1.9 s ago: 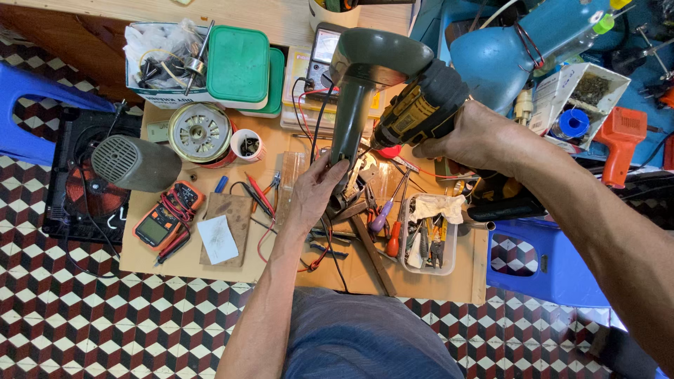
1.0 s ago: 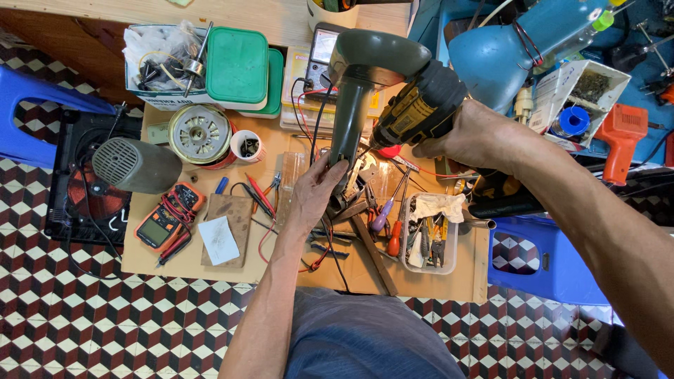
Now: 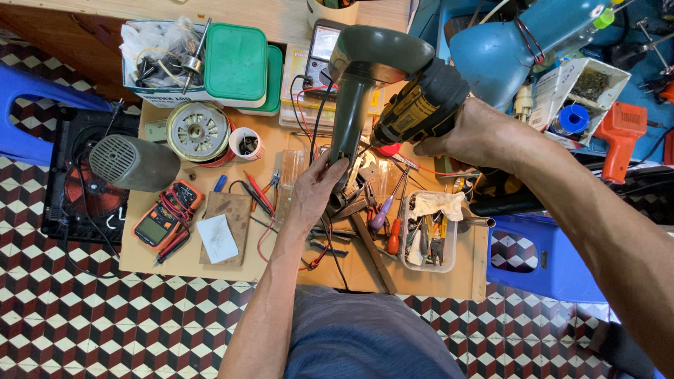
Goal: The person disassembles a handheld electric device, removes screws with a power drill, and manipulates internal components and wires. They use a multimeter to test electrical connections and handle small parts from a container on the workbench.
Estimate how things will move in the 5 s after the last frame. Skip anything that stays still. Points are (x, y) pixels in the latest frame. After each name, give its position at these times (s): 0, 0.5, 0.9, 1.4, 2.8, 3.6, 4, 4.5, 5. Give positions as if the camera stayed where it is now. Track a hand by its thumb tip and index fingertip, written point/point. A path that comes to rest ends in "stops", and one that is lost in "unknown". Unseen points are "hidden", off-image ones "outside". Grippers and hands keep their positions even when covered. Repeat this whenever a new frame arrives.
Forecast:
black and yellow cordless drill: (424, 105) (426, 106) (427, 107) (423, 110) (423, 116) (456, 125) (461, 128) (455, 131) (456, 134)
left hand: (346, 163)/(342, 147) (348, 163)/(343, 148) (347, 163)/(342, 147) (344, 162)/(340, 149) (336, 166)/(328, 148) (375, 170)/(358, 146) (360, 154)/(342, 146) (352, 146)/(339, 142) (351, 146)/(342, 143)
right hand: (416, 154)/(411, 120) (417, 153)/(410, 128) (415, 152)/(406, 122) (399, 158)/(410, 133) (404, 160)/(400, 131) (431, 164)/(425, 147) (430, 168)/(433, 157) stops

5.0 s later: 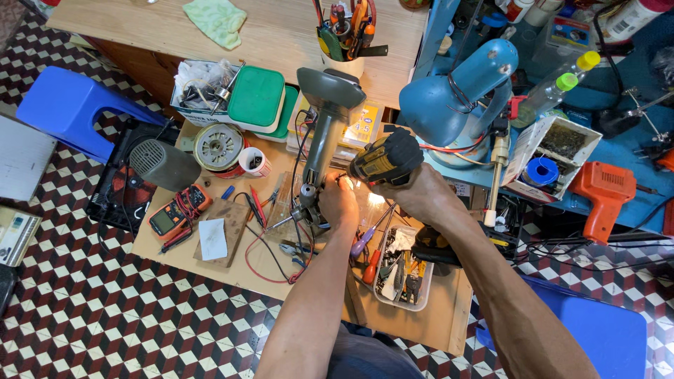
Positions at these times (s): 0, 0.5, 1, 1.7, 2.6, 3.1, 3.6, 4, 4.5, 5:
black and yellow cordless drill: (390, 160) (494, 261) (478, 344) (439, 317) stops
crumpled white rag: (403, 239) (403, 239) (403, 239) (403, 239) (403, 239) (403, 239) (403, 239) (401, 241) (396, 280) hidden
small dark screw: hidden hidden hidden (376, 275) (369, 275) (372, 282) (371, 276) (365, 270) (363, 280) (359, 284)
left hand: (343, 178)/(337, 176) (343, 182)/(339, 184) (368, 208)/(369, 206) (372, 278)/(375, 261) (364, 277)/(369, 265) (367, 283)/(367, 275) (366, 275)/(369, 272) (362, 269)/(364, 271) (360, 281)/(360, 282) (356, 284)/(355, 287)
right hand: (373, 190)/(384, 183) (465, 266)/(468, 259) (473, 332)/(468, 324) (416, 302)/(411, 299) (372, 280)/(374, 277) (375, 285)/(377, 282) (375, 277)/(374, 276) (394, 256)/(406, 251) (390, 302)/(396, 300) (378, 267)/(382, 261)

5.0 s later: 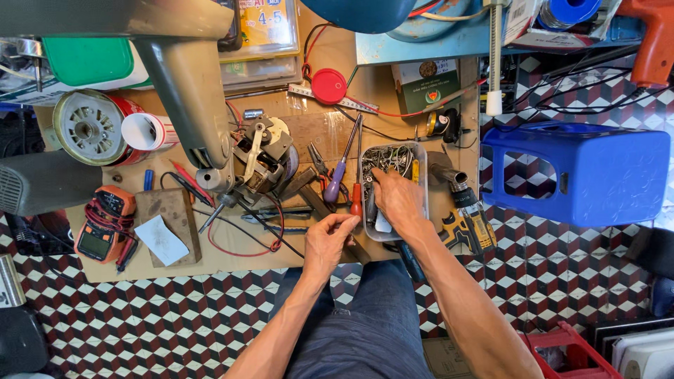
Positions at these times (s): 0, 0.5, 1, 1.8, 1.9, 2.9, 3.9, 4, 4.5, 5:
small dark screw: (359, 217) (356, 220) (355, 222) (347, 229) (347, 229) (352, 228) stops
left hand: (356, 220)/(356, 220) (352, 223)/(354, 223) (350, 224)/(355, 224) (341, 231)/(345, 231) (341, 231)/(345, 231) (347, 230)/(351, 230) stops
right hand: (376, 183)/(379, 172) (385, 197)/(399, 183) (378, 172)/(382, 160) (379, 171)/(384, 162) (381, 171)/(385, 165) (381, 174)/(385, 166) (394, 169)/(392, 172) (391, 169)/(389, 171) (391, 172)/(389, 166) (386, 172)/(390, 167)

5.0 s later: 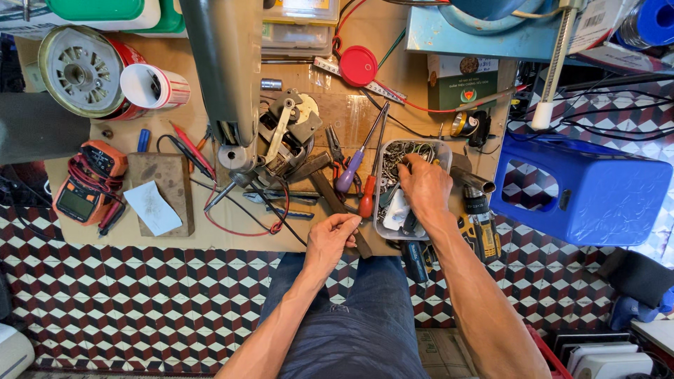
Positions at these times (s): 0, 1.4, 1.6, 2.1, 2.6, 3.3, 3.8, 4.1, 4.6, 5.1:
small dark screw: (360, 218) (359, 220) (360, 220) (361, 222) (360, 223) (358, 224) (360, 225) (358, 221) (389, 220) (392, 217)
left hand: (357, 220)/(360, 220) (355, 222)/(358, 223) (356, 222)/(358, 223) (359, 224)/(361, 225) (357, 226)/(359, 226) (355, 226)/(357, 227) (357, 227)/(359, 228) (356, 223)/(358, 223) (387, 222)/(388, 220) (391, 219)/(392, 216)
right hand: (402, 165)/(406, 160) (395, 164)/(393, 148) (390, 164)/(388, 147) (387, 183)/(383, 171) (393, 156)/(393, 148) (387, 158)/(387, 144) (381, 160)/(379, 147) (391, 169)/(390, 159) (399, 158)/(391, 141) (400, 155)/(398, 139)

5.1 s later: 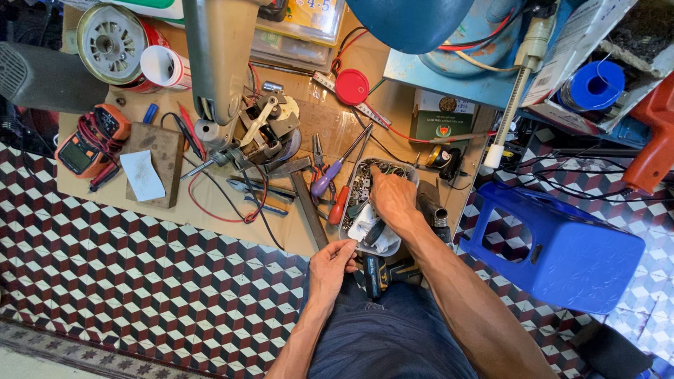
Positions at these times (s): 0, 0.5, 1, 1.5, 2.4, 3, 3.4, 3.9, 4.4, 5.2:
right hand: (376, 188)/(377, 173) (370, 186)/(368, 180) (380, 186)/(373, 172) (382, 183)/(382, 178) (378, 178)/(377, 175) (383, 189)/(383, 187) (387, 188)/(383, 181) (388, 191)/(382, 181) (394, 181)/(384, 165) (396, 190)/(394, 186)

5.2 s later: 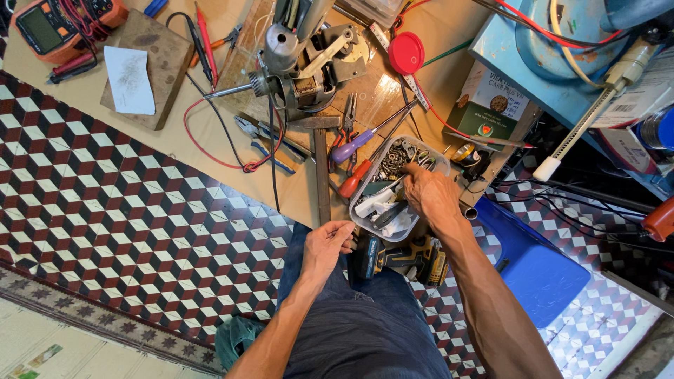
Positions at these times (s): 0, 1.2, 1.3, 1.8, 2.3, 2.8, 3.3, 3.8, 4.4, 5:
small dark screw: (353, 224) (357, 191) (359, 187) (382, 175) (391, 164) stops
left hand: (350, 226)/(354, 227) (352, 194)/(360, 196) (354, 190)/(359, 193) (379, 176)/(379, 180) (387, 163)/(388, 165) (389, 162)/(391, 164) (387, 160)/(391, 163) (390, 162)/(392, 165) (382, 154)/(395, 162) (381, 156)/(393, 159)
right hand: (412, 175)/(407, 170) (398, 176)/(402, 172) (398, 173)/(404, 172) (402, 172)/(401, 170) (410, 171)/(401, 168) (406, 168)/(400, 166) stops

